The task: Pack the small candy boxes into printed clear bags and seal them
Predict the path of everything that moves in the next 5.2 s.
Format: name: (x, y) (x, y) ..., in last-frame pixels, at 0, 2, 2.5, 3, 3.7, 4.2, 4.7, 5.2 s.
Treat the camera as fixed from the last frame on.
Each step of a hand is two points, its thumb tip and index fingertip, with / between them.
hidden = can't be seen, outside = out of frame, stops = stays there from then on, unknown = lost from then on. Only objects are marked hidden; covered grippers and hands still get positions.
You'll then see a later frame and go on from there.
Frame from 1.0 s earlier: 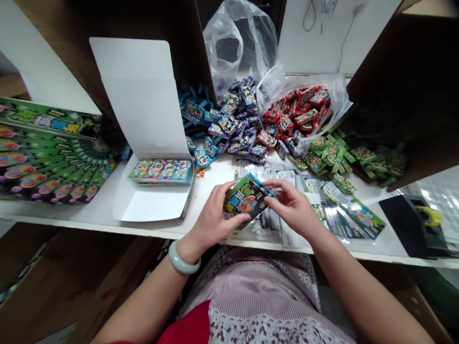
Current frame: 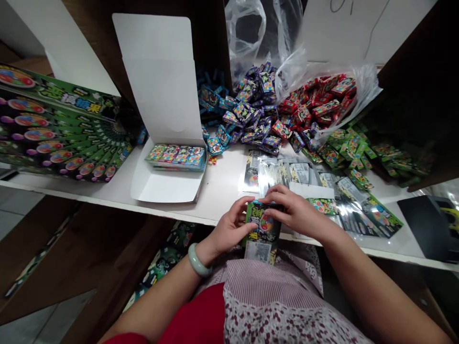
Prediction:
printed clear candy bag: (263, 232) (265, 214) (280, 208) (275, 229) (262, 236) (261, 235) stops
small blue candy box: (264, 204) (264, 200) (274, 198) (275, 198) (266, 208) stops
right hand: (266, 211)/(257, 204) (280, 202)/(275, 204) (289, 197)/(283, 204) (287, 202)/(286, 200) (273, 205)/(277, 210) (280, 220)/(274, 213) (280, 217)/(276, 211) (280, 218)/(267, 216)

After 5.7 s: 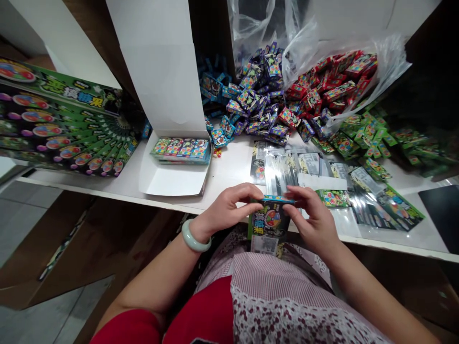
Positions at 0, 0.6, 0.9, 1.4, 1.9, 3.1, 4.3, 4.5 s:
printed clear candy bag: (270, 226) (267, 225) (270, 222) (267, 220) (269, 221) (269, 222) (172, 145) (175, 142)
small blue candy box: (276, 201) (269, 199) (275, 192) (277, 190) (278, 189) (264, 192) hidden hidden
left hand: (262, 208)/(264, 204) (256, 208)/(259, 201) (262, 199)/(266, 195) (261, 195)/(263, 192) (263, 195)/(265, 191) (271, 198)/(263, 187) (202, 160)/(201, 144) (259, 177)/(258, 167)
right hand: (288, 206)/(282, 196) (286, 206)/(281, 202) (293, 198)/(287, 192) (319, 176)/(316, 175) (331, 170)/(333, 172) (272, 188)/(267, 180) (294, 179)/(288, 178) (305, 166)/(303, 157)

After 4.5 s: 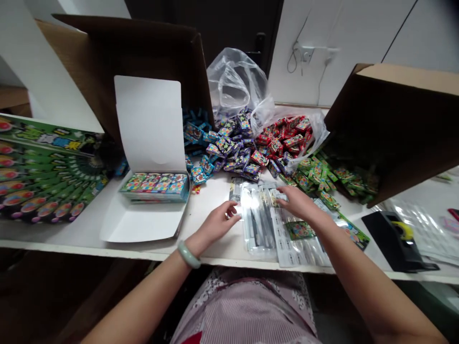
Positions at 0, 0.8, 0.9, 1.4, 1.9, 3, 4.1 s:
printed clear candy bag: (236, 195) (228, 218) (228, 219) (226, 207) (241, 202) (240, 219) (258, 242)
left hand: (237, 215)/(236, 205) (222, 238)/(222, 217) (221, 235)/(218, 215) (213, 204)/(219, 201) (229, 205)/(235, 197) (233, 200)/(233, 196) (245, 203)/(246, 204)
right hand: (277, 202)/(275, 193) (225, 204)/(226, 192) (220, 204)/(224, 190) (228, 193)/(227, 193) (248, 192)/(243, 193) (245, 232)/(251, 228) (276, 207)/(274, 210)

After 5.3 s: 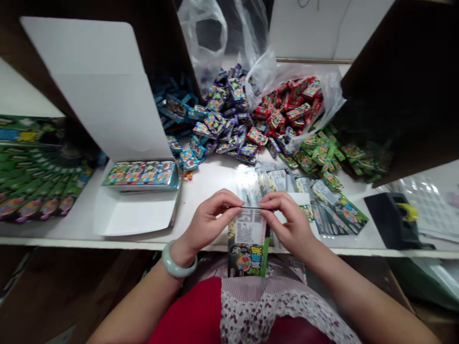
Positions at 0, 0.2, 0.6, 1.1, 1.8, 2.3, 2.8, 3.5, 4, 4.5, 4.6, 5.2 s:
printed clear candy bag: (248, 242) (238, 238) (241, 234) (242, 233) (252, 235) (252, 237) (231, 214) (212, 193) (212, 193) (212, 193) (212, 193) (227, 193)
small green candy box: hidden hidden hidden hidden hidden hidden (307, 160) (306, 165) (254, 195) (234, 208) (237, 210) (266, 186)
left hand: (239, 210)/(241, 209) (232, 204)/(235, 203) (239, 201)/(234, 196) (238, 200)/(235, 196) (242, 202)/(242, 202) (243, 208)/(238, 204) unknown
right hand: (261, 213)/(259, 212) (273, 206)/(268, 194) (282, 193)/(279, 191) (282, 192)/(281, 194) (248, 195)/(253, 201) (244, 198)/(247, 200) (295, 164)/(290, 161) (321, 158)/(311, 157) (262, 183)/(259, 178) (244, 228)/(239, 188) (245, 227)/(236, 190) (267, 202)/(267, 173)

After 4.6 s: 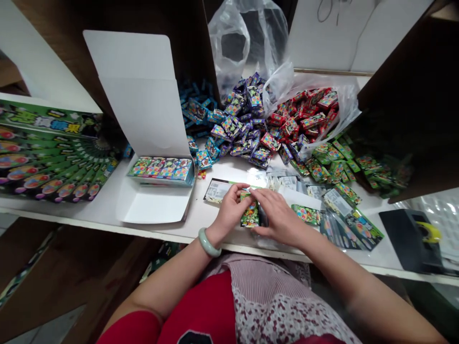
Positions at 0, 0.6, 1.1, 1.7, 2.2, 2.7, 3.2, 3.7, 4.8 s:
printed clear candy bag: (219, 193) (238, 194) (244, 205) (235, 199) (235, 200) (231, 197) (236, 199) (247, 204) (236, 202)
small green candy box: (250, 209) (280, 189) (274, 207) hidden hidden hidden hidden hidden hidden
small red candy box: (270, 142) (270, 142) (270, 142) (270, 142) (271, 140) (277, 174) (280, 183) (278, 203) hidden
left hand: (254, 197)/(249, 186) (233, 209)/(241, 179) (235, 218)/(245, 187) (231, 211)/(236, 181) (229, 211)/(230, 180) (231, 211)/(228, 180) (234, 214)/(235, 183) (240, 224)/(244, 188) (232, 217)/(231, 184)
right hand: (256, 227)/(251, 190) (280, 205)/(282, 176) (278, 223)/(267, 194) (276, 169)/(272, 162) (270, 145)/(272, 140) (277, 181)/(273, 174) (278, 194)/(277, 171) (281, 217)/(265, 191) (265, 151)/(269, 144)

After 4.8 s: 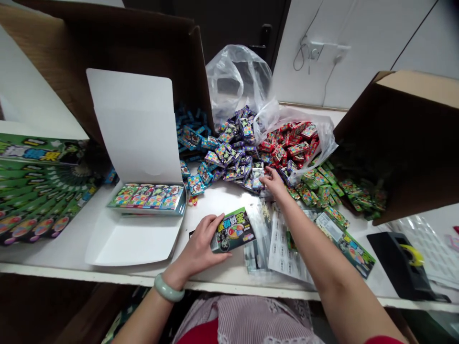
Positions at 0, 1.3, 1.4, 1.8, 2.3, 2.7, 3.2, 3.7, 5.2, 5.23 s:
printed clear candy bag: (229, 231) (239, 237) (241, 238) (238, 238) (215, 258) (211, 245) (239, 235) (240, 244) (245, 268) (243, 269)
small purple candy box: (258, 179) (272, 235) (272, 234) (259, 233) hidden hidden hidden hidden hidden hidden
small blue candy box: hidden hidden hidden (196, 188) (188, 189) (215, 191) (271, 223) (279, 239) hidden hidden
left hand: (227, 252)/(226, 215) (233, 257)/(236, 218) (236, 261)/(237, 219) (236, 262)/(233, 219) (215, 304)/(208, 233) (213, 280)/(205, 226) (234, 262)/(233, 218) (234, 271)/(237, 224) (237, 252)/(232, 224) (236, 248)/(233, 225)
right hand: (257, 178)/(261, 170) (279, 251)/(261, 224) (277, 250)/(260, 223) (265, 236)/(257, 220) (196, 195)/(187, 189) (228, 187)/(227, 186) (279, 246)/(269, 243) (279, 262)/(272, 250) (260, 238)/(259, 231) (259, 237)/(258, 233)

